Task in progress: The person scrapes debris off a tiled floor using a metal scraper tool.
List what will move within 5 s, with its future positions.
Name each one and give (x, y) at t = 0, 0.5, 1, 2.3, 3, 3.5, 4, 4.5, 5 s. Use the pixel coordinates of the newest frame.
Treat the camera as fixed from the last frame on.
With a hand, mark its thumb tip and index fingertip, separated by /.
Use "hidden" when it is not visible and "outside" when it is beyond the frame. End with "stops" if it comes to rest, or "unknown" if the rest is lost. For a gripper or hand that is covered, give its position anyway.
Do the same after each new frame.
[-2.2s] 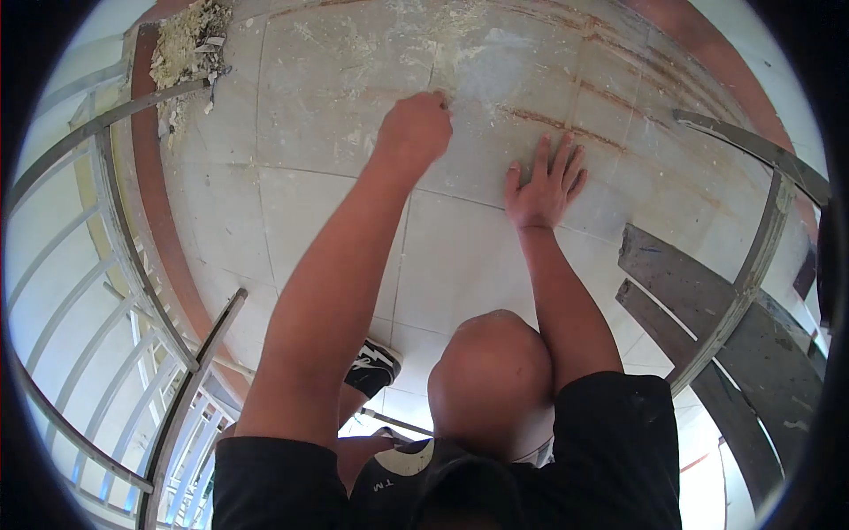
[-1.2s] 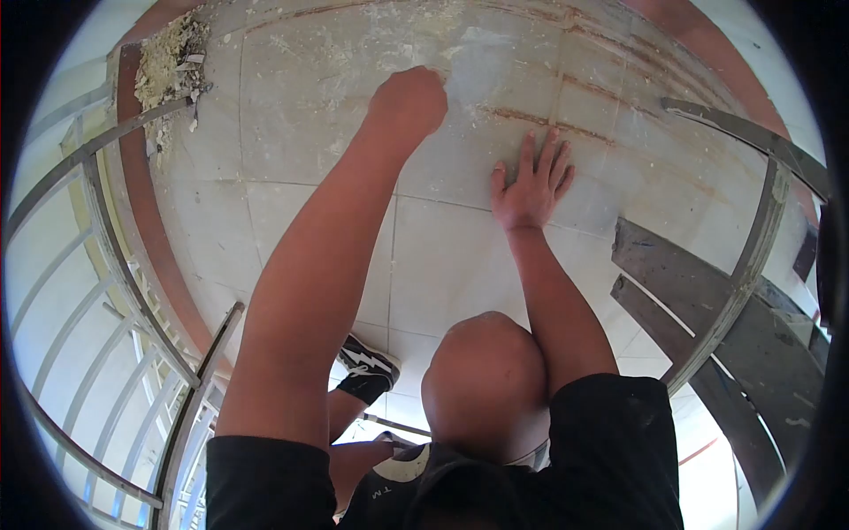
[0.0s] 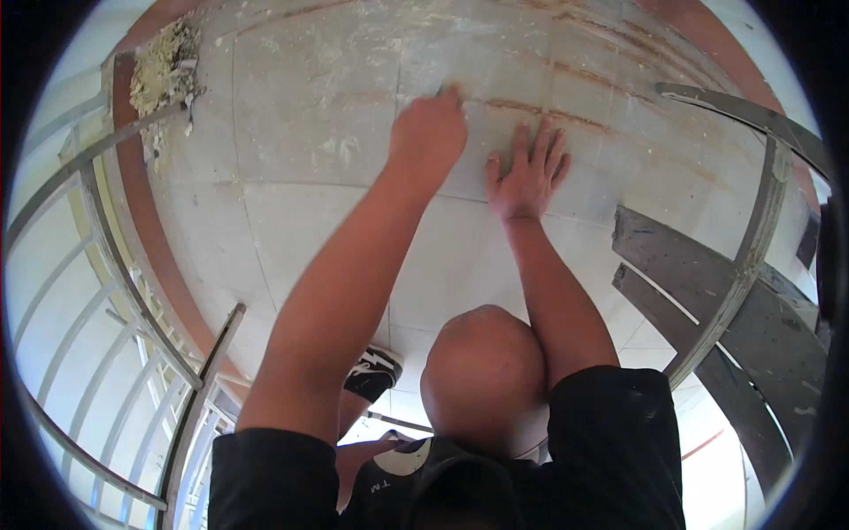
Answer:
metal scraper with worn orange handle: (444, 95) (424, 91) (403, 88) (438, 48) (450, 50) (455, 50) (460, 51) hidden hidden
left hand: (456, 111)/(451, 100) (421, 48)/(415, 45) (428, 42)/(408, 56) (430, 46)/(424, 41) (442, 52)/(440, 52) (455, 48)/(446, 46) (453, 60)/(450, 56) (468, 45)/(465, 40) (505, 44)/(494, 25)

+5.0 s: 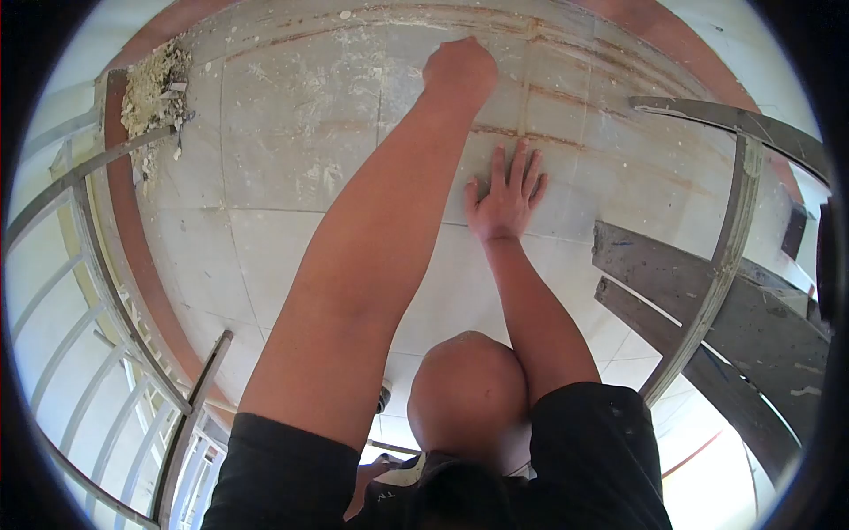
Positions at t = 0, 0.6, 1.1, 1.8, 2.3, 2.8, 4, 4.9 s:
metal scraper with worn orange handle: hidden (432, 144) (418, 142) (400, 83) (401, 87) (381, 54) (371, 32) (369, 17)
left hand: (481, 69)/(470, 51) (353, 210)/(319, 188) unknown
right hand: (475, 179)/(500, 144) (481, 180)/(502, 147) (409, 162)/(403, 128) (391, 92)/(391, 81) (388, 90)/(390, 80) (374, 68)/(373, 62) (360, 35)/(362, 33) (364, 15)/(367, 15)

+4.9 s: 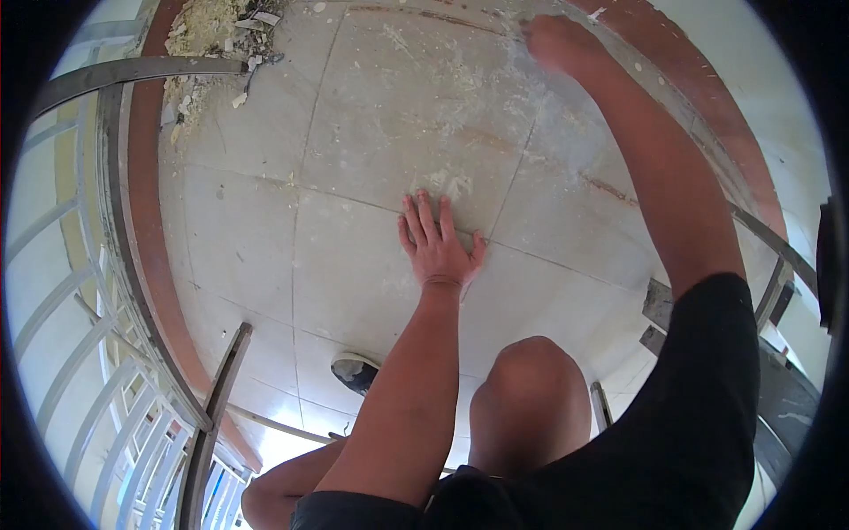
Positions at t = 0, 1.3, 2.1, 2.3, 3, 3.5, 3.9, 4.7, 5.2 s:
metal scraper with worn orange handle: (524, 34) hidden (555, 27) (550, 16) (547, 14) (552, 10) (547, 2) (597, 125) (597, 87)
right hand: (538, 37)/(534, 36) (556, 24)/(555, 20) (553, 31)/(546, 20) (550, 25)/(544, 15) (546, 18)/(535, 7) (546, 13)/(535, 3) (549, 11)/(539, 3) (598, 142)/(598, 102) (598, 101)/(596, 84)

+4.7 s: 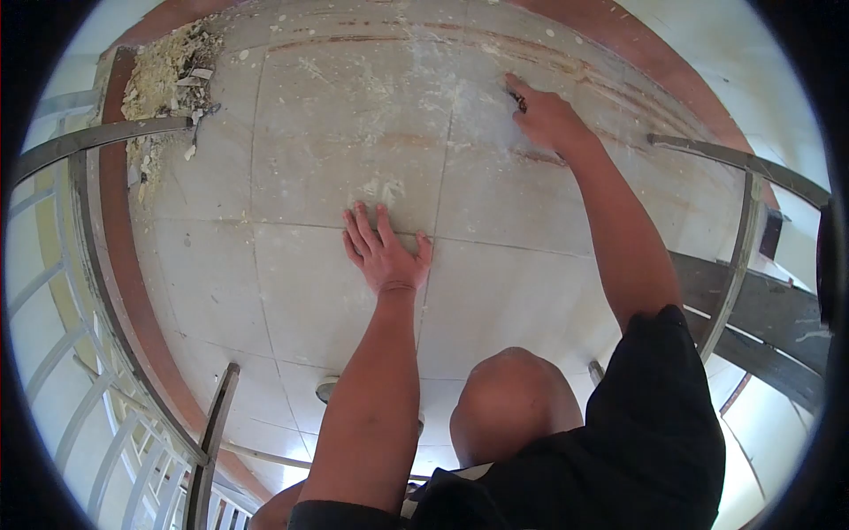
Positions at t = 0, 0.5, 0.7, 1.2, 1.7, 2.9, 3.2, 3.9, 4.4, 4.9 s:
metal scraper with worn orange handle: (516, 98) (508, 62) (517, 86) (515, 56) (527, 77) (537, 153) (555, 94) (573, 70) (546, 44) (557, 57)
right hand: (520, 115)/(512, 77) (510, 75)/(507, 60) (520, 88)/(515, 79) (527, 64)/(523, 65) (533, 90)/(529, 83) (534, 154)/(532, 132) (553, 98)/(548, 83) (561, 56)/(563, 62) (546, 53)/(539, 46) (559, 65)/(555, 58)

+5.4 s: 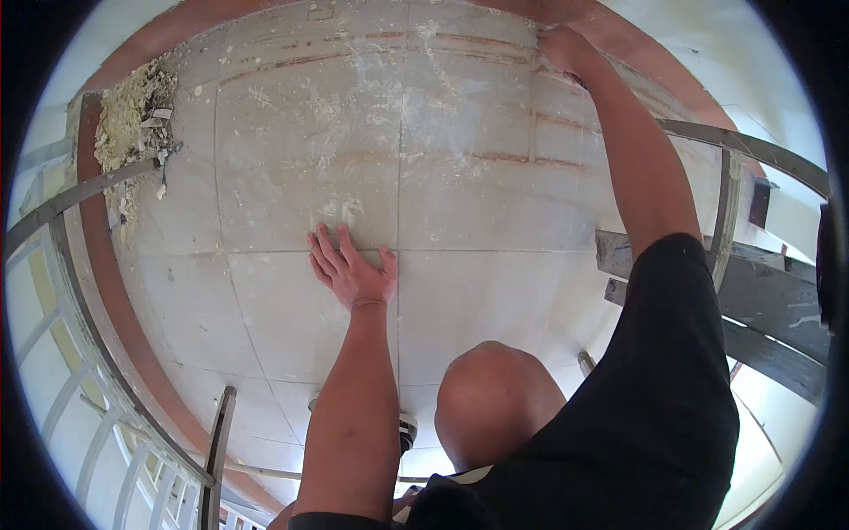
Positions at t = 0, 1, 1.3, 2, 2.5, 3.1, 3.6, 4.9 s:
metal scraper with worn orange handle: (554, 58) (551, 74) (555, 73) (437, 31) (409, 37) (355, 16) (327, 20) (323, 16)
right hand: (541, 52)/(547, 56) (535, 50)/(538, 51) (535, 52)/(540, 56) (438, 35)/(427, 24) (406, 43)/(399, 34) (360, 20)/(353, 18) (329, 26)/(317, 26) (319, 25)/(309, 16)

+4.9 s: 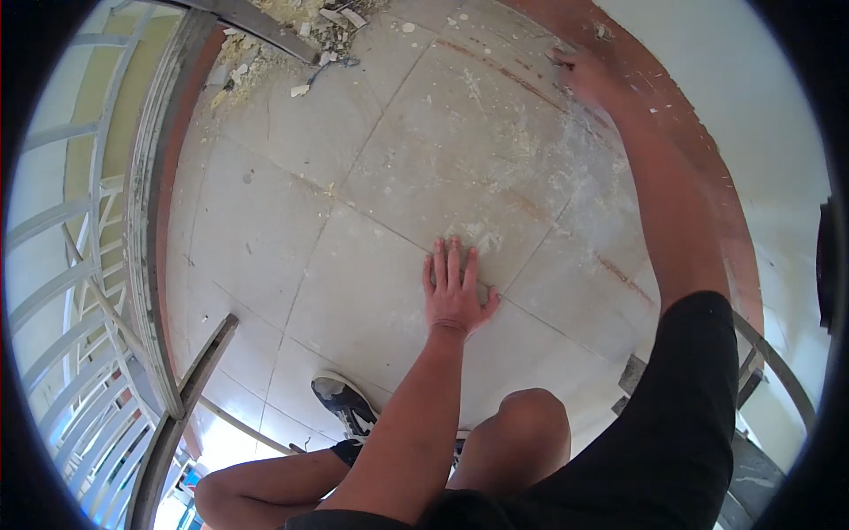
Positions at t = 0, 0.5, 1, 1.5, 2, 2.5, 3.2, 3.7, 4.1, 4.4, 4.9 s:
metal scraper with worn orange handle: (564, 64) (532, 69) (481, 41) (472, 34) (463, 28) (483, 40) (476, 32) (514, 53) (498, 61) (427, 54) (417, 36)
right hand: (559, 69)/(550, 51) (531, 72)/(517, 57) (494, 52)/(488, 48) (470, 35)/(472, 35) (470, 35)/(467, 31) (482, 44)/(478, 36) (486, 31)/(496, 35) (507, 52)/(497, 41) (493, 62)/(479, 49) (439, 55)/(439, 56) (441, 56)/(447, 57)

